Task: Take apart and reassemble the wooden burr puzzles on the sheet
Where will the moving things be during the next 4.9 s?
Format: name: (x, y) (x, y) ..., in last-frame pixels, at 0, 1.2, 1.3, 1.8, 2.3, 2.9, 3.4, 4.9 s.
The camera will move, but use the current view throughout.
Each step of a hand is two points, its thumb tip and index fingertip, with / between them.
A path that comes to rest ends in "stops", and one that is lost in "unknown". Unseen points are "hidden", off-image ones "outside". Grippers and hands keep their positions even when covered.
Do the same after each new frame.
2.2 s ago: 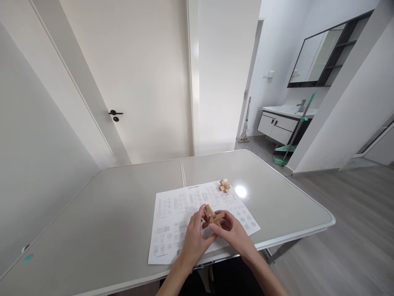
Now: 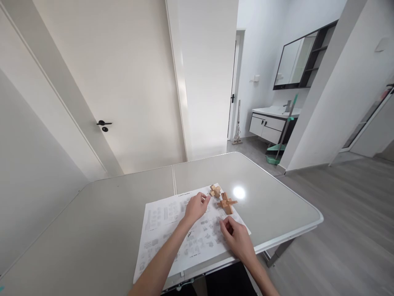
light chunky wooden burr puzzle: (215, 192) (197, 226) (196, 225) (187, 238) (184, 241) (185, 241) (184, 244) (196, 220)
left hand: (209, 197)/(208, 200) (191, 233)/(193, 220) (193, 239)/(189, 214) (188, 254)/(191, 225) (185, 251)/(188, 235) (184, 255)/(187, 228) (188, 264)/(185, 222) (163, 218)/(158, 209)
right hand: (219, 221)/(224, 232) (204, 223)/(202, 228) (201, 224)/(200, 228) (197, 236)/(196, 238) (193, 243)/(189, 241) (192, 239)/(198, 252) (193, 243)/(199, 256) (205, 219)/(208, 234)

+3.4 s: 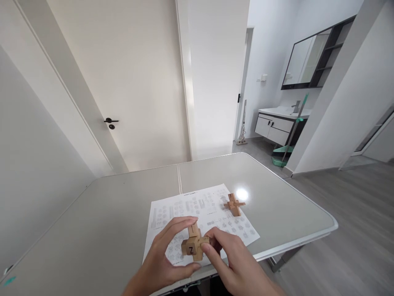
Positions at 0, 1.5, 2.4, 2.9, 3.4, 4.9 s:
light chunky wooden burr puzzle: (195, 244) (206, 220) (180, 232) (156, 219) (162, 217) (157, 215)
left hand: (197, 265)/(194, 222) (169, 216)/(164, 207) (186, 244)/(186, 219) (159, 228)/(158, 211) (161, 225)/(155, 213) (178, 236)/(178, 224)
right hand: (203, 244)/(209, 257) (214, 219)/(216, 234) (189, 230)/(186, 236) (188, 219)/(185, 213) (178, 215)/(175, 213) (236, 202)/(240, 207)

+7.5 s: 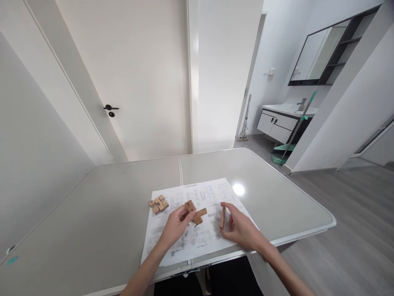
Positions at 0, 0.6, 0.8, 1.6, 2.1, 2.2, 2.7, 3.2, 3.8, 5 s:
dark flat-piece wooden burr puzzle: (195, 214) (206, 219) (208, 217) (216, 217) (225, 214) (220, 212) (196, 205) (176, 198) (172, 198) (168, 197)
left hand: (197, 210)/(197, 215) (206, 211)/(209, 217) (204, 207)/(209, 214) (208, 207)/(204, 210) (227, 220)/(231, 208) (220, 212)/(222, 201) (185, 192)/(185, 185) (179, 204)/(179, 189) (175, 203)/(175, 190) (160, 211)/(154, 193)
right hand: (223, 231)/(219, 206) (202, 235)/(207, 201) (208, 229)/(212, 203) (219, 230)/(220, 206) (232, 209)/(230, 202) (232, 210)/(230, 203) (231, 212)/(229, 206) (230, 214)/(228, 207) stops

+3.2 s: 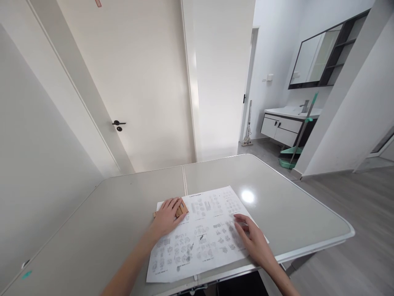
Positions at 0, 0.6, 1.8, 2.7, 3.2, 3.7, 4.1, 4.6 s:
light chunky wooden burr puzzle: hidden hidden (159, 217) (158, 217) (174, 225) (223, 240) (220, 240) (219, 235)
left hand: (184, 214)/(184, 199) (181, 213)/(181, 200) (167, 222)/(160, 203) (165, 221)/(160, 205) (184, 230)/(177, 208) (234, 260)/(229, 224) (221, 262)/(215, 228) (215, 247)/(211, 220)
right hand: (237, 224)/(235, 217) (237, 225)/(235, 218) (237, 226)/(235, 218) (237, 226)/(235, 219) (237, 226)/(234, 219) (236, 243)/(230, 232) (230, 252)/(226, 240) (235, 244)/(231, 239)

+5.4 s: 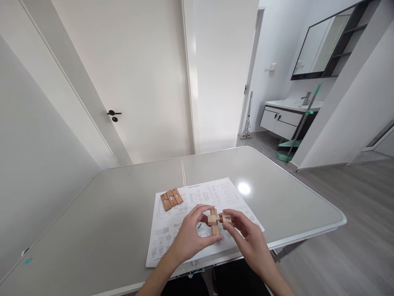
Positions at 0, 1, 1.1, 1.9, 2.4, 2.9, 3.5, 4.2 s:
light chunky wooden burr puzzle: (216, 221) (216, 230) (216, 231) (216, 230) (216, 235) (216, 238) (213, 226) (197, 217)
left hand: (222, 238)/(218, 211) (224, 252)/(222, 219) (225, 255)/(223, 222) (224, 251)/(222, 215) (224, 257)/(225, 219) (225, 264)/(226, 217) (210, 220)/(216, 228) (200, 211)/(198, 225)
right hand: (226, 223)/(222, 214) (228, 236)/(222, 225) (228, 238)/(222, 226) (230, 234)/(227, 225) (228, 240)/(226, 249) (228, 245)/(224, 250) (223, 230)/(221, 227) (223, 228)/(221, 220)

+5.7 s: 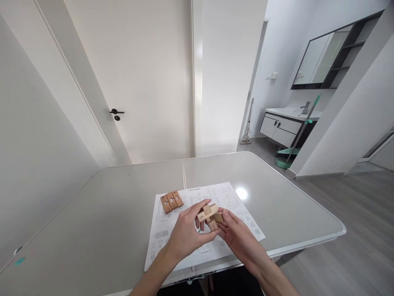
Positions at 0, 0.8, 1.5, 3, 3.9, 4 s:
dark flat-piece wooden burr puzzle: (172, 201) (172, 201) (172, 201) (180, 208) (208, 226) (207, 225)
light chunky wooden burr puzzle: (210, 216) (217, 221) (214, 231) (230, 189) stops
left hand: (218, 231)/(212, 200) (223, 240)/(225, 214) (221, 251)/(224, 215) (188, 215)/(181, 197) (197, 228)/(192, 224) (195, 226)/(190, 224)
right hand: (225, 209)/(215, 210) (218, 220)/(217, 215) (219, 223)/(226, 242) (227, 214)/(229, 222) (217, 232)/(216, 220) (216, 234)/(215, 220)

